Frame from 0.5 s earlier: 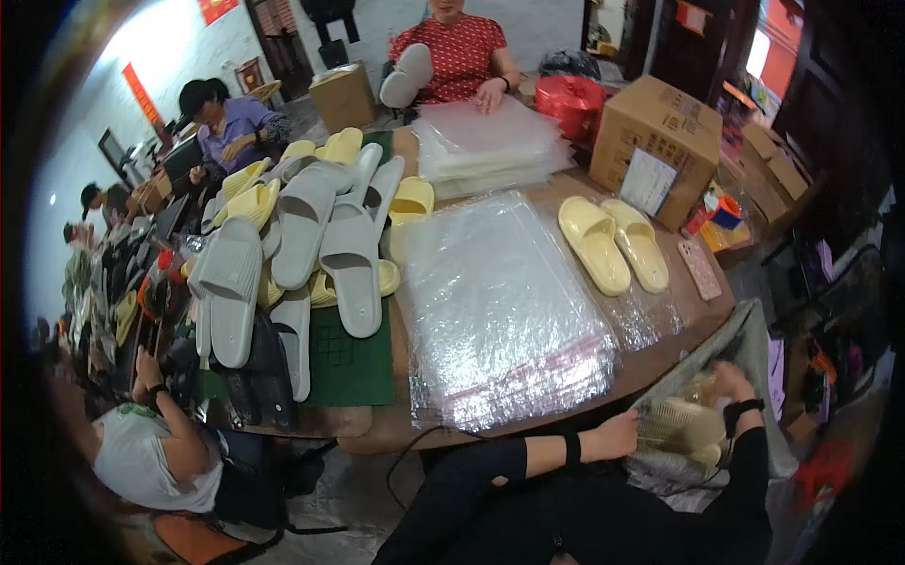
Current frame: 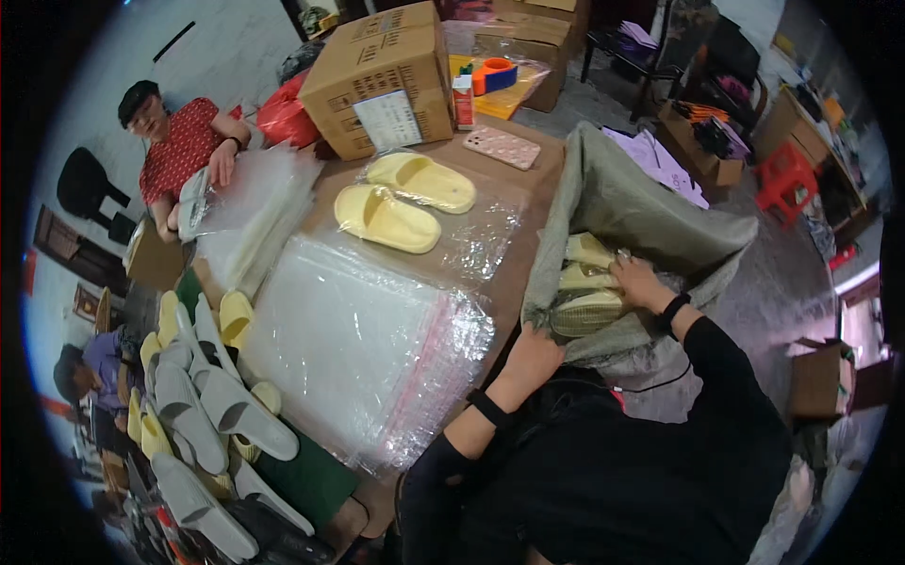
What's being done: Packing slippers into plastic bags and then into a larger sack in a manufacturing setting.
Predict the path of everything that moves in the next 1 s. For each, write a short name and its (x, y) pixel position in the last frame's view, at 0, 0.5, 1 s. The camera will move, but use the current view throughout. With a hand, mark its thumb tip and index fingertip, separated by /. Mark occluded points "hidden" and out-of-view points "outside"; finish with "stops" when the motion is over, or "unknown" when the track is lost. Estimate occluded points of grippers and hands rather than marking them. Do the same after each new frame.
bagged pair of yellow slippers: (588, 287) (590, 308) (590, 308)
left hand: (552, 355)/(551, 357) (552, 369)/(550, 361) (565, 357)/(570, 349)
right hand: (621, 286)/(614, 268) (571, 278)/(571, 273) (443, 237)/(435, 218)

